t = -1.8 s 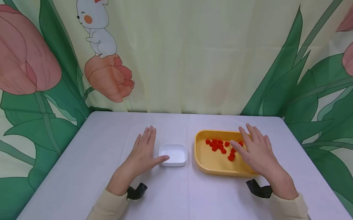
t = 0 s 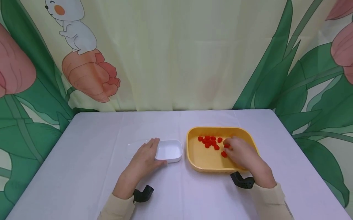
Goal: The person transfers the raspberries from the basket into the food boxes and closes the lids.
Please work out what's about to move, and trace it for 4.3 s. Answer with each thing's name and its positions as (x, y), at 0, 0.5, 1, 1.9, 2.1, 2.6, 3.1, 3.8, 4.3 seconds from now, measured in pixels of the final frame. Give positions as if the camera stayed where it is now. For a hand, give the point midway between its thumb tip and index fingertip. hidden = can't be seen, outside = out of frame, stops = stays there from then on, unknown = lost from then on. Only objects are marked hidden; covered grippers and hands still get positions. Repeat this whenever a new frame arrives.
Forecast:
red raspberry: (225, 152) (224, 151) (223, 151) (222, 151) (222, 151) (224, 147) (220, 141) (212, 133) (202, 136)
right hand: (225, 149) (224, 154) (223, 155) (221, 157) (221, 156) (220, 150) (217, 143) (211, 135) (200, 136)

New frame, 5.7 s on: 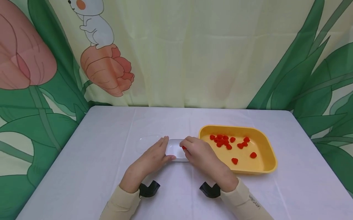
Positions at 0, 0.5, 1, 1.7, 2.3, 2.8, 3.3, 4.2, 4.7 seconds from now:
right hand: (184, 150) (183, 153) (184, 149) (208, 136) (227, 140) (230, 153) (232, 160) (234, 162) (232, 159)

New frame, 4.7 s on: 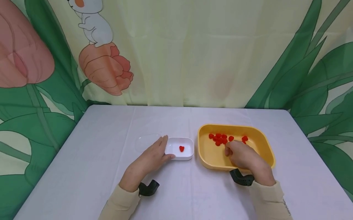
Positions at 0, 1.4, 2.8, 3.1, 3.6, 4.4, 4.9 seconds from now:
red raspberry: hidden (225, 142) (198, 139) (190, 143) (183, 147) (182, 149) (186, 146)
right hand: (231, 158) (224, 145) (197, 142) (188, 147) (182, 150) (182, 152) (187, 148)

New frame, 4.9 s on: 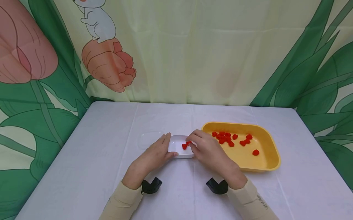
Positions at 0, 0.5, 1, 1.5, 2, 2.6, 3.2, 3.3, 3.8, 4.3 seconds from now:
right hand: (189, 146) (205, 137) (220, 135) (237, 137) (247, 141) (253, 150) (254, 151) (254, 151) (253, 152) (253, 154)

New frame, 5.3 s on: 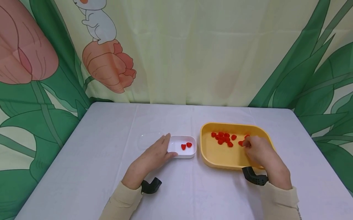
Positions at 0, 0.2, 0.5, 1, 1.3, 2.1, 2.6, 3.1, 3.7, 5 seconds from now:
red raspberry: (247, 145) (245, 144) (243, 140) (230, 134) (218, 134) (193, 143) (184, 148) (183, 151) stops
right hand: (246, 149) (243, 148) (239, 143) (229, 137) (217, 137) (192, 146) (185, 151) (184, 152) (194, 143) (223, 137)

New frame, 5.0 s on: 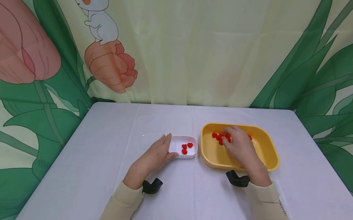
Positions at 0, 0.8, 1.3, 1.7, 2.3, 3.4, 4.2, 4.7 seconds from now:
red raspberry: (228, 139) (227, 141) (228, 140) (228, 141) (227, 141) (228, 138) (214, 134) (204, 135)
right hand: (224, 137) (224, 142) (227, 141) (227, 143) (228, 144) (228, 139) (212, 136) (203, 137)

